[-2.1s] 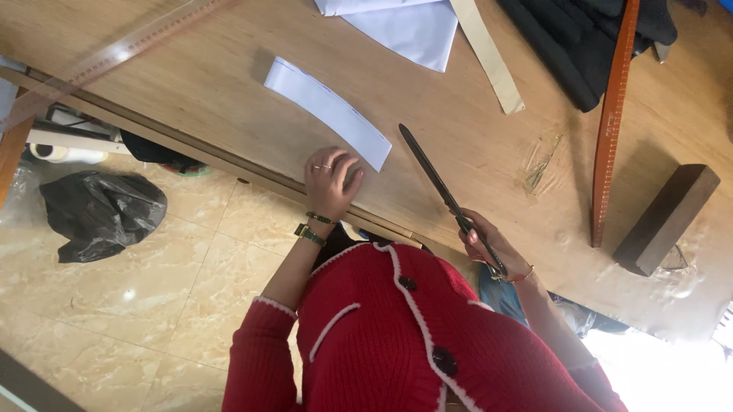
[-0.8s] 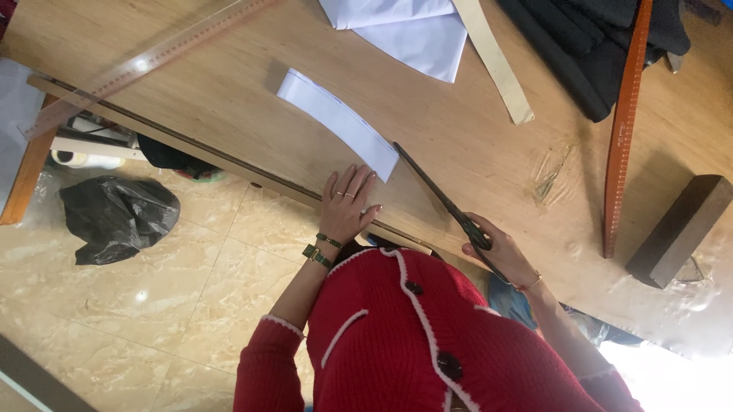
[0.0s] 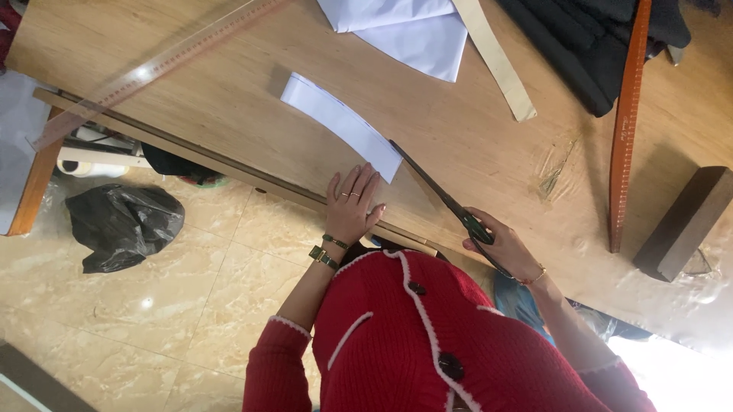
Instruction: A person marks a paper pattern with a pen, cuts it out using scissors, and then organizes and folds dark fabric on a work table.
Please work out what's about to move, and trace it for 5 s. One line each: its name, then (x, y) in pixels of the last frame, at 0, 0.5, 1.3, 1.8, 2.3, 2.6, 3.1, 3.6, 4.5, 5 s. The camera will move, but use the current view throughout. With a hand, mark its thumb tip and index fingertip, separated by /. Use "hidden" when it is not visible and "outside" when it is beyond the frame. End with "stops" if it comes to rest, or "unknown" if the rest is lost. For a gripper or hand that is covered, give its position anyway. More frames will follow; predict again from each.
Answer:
large dark tailor's scissors: (454, 207) (454, 208) (456, 220) (467, 216) (463, 228) (468, 230) (460, 219) (454, 210) stops
left hand: (384, 202)/(379, 175) (384, 203)/(378, 174) (360, 150)/(324, 110) (366, 153)/(323, 111) (376, 180)/(377, 161) stops
right hand: (459, 242)/(466, 209) (460, 238)/(466, 210) (485, 253)/(452, 239) (495, 239)/(461, 246) (487, 246)/(467, 257) (495, 244)/(479, 259) (471, 230)/(456, 241) (462, 229)/(456, 210) (461, 226)/(456, 212) (459, 226)/(451, 213)

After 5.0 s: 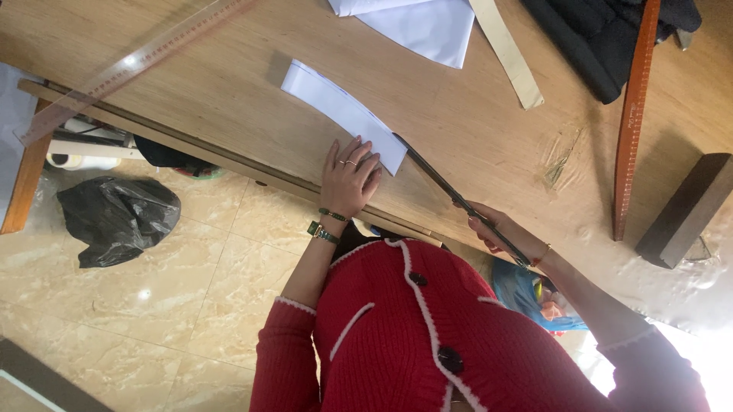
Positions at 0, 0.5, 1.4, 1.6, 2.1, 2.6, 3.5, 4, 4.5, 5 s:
large dark tailor's scissors: (460, 200) (458, 199) (456, 196) (457, 199) (455, 190) (456, 185) stops
right hand: (467, 218)/(458, 204) (466, 215)/(456, 202) (460, 213)/(455, 206) (461, 215)/(455, 207) (460, 206)/(444, 197) (461, 199)/(450, 201) (463, 196)/(454, 201) (464, 197)/(456, 196) stops

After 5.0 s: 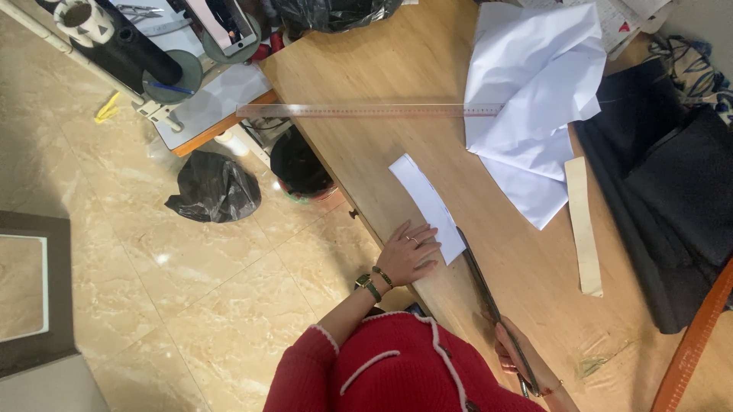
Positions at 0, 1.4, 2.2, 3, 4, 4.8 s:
large dark tailor's scissors: (495, 312) (494, 309) (493, 308) (486, 293) (487, 293) (479, 273)
left hand: (436, 260)/(439, 247) (437, 260)/(441, 242) (438, 229)/(421, 194) stops
right hand: (496, 327)/(490, 329) (494, 324)/(483, 320) (492, 321)/(484, 311) (485, 306)/(483, 297) (487, 304)/(485, 299) (478, 287)/(476, 280)

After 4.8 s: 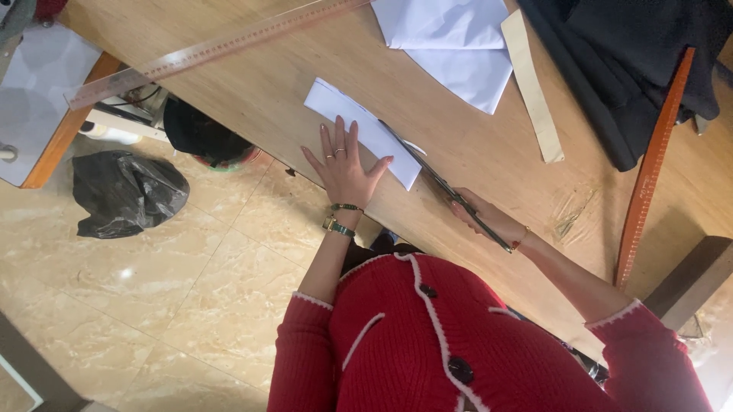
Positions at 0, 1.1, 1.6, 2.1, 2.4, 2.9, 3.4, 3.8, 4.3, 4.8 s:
large dark tailor's scissors: (447, 188) (448, 188) (443, 179) (439, 176) (438, 177) (440, 178) (442, 172) (426, 164) stops
right hand: (451, 204)/(445, 194) (448, 199)/(445, 196) (446, 194)/(441, 188) (439, 192)/(437, 180) (437, 189)/(436, 178) (440, 187)/(437, 185) (447, 182)/(441, 186) (430, 175)/(426, 175) (425, 171)/(426, 177) (428, 169)/(424, 171)

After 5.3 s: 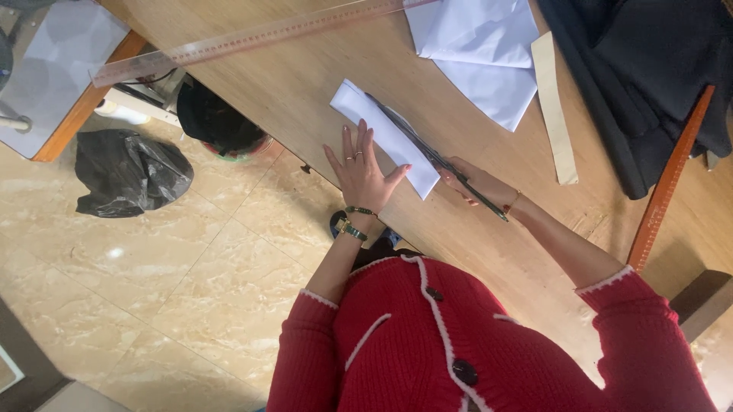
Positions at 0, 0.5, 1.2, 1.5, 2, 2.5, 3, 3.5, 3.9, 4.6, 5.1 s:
large dark tailor's scissors: (438, 159) (438, 160) (448, 161) (456, 159) (453, 152) (484, 200) (456, 200) (439, 171) (432, 165) (435, 166) (432, 161)
curved white pattern strip: (388, 135) (388, 136) (388, 134) (388, 134) (386, 136) (385, 133) (371, 129) (376, 128) stops
left hand: (409, 167)/(371, 129) (408, 166)/(370, 128) (395, 145)/(364, 114) (375, 129)/(348, 99) (373, 131)/(354, 99) (422, 168)/(385, 124) (388, 155)/(387, 127) (393, 158)/(393, 130) stops
right hand: (437, 169)/(437, 167) (438, 173)/(438, 167) (458, 176)/(449, 169) (465, 173)/(451, 159) (462, 168)/(451, 148) (498, 216)/(471, 209) (471, 207)/(446, 217) (449, 176)/(425, 176) (437, 182)/(429, 159) (439, 177)/(434, 164) (432, 172)/(424, 157)

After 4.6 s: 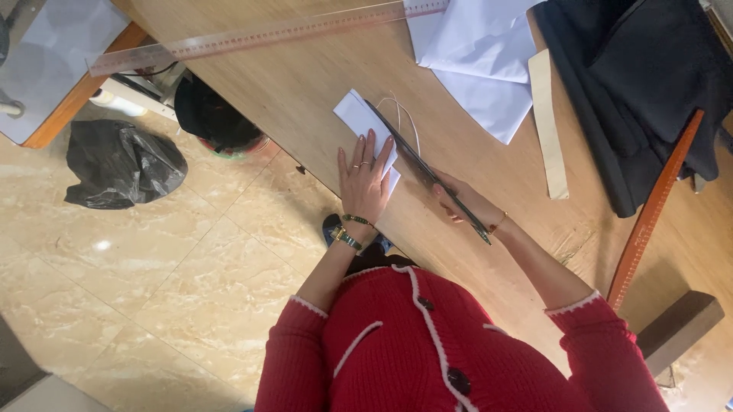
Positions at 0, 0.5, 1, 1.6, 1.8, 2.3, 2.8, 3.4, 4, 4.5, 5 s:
large dark tailor's scissors: (429, 174) (426, 169) (441, 167) (518, 228) (523, 235) (527, 227) (540, 211) stops
curved white pattern strip: (373, 132) (374, 133) (379, 139) (388, 153) (390, 153) (387, 149) (389, 149) (385, 141) (382, 137) stops
left hand: (389, 166)/(392, 137) (389, 166)/(392, 138) (400, 168)/(389, 137) (390, 141)/(392, 128) (385, 104)/(394, 97) (415, 213)/(405, 202) (413, 206)/(409, 203) (314, 113)/(315, 106) (285, 81)/(266, 60) (382, 167)/(381, 145) (349, 132)/(354, 118)
right hand: (432, 185)/(428, 172) (425, 180)/(419, 165) (447, 178)/(435, 162) (502, 259)/(535, 235) (512, 264)/(536, 244) (513, 256)/(541, 237) (493, 227)/(521, 210) (420, 207)/(431, 208) (456, 238)/(468, 228) (446, 236)/(459, 224) (450, 238)/(468, 226)

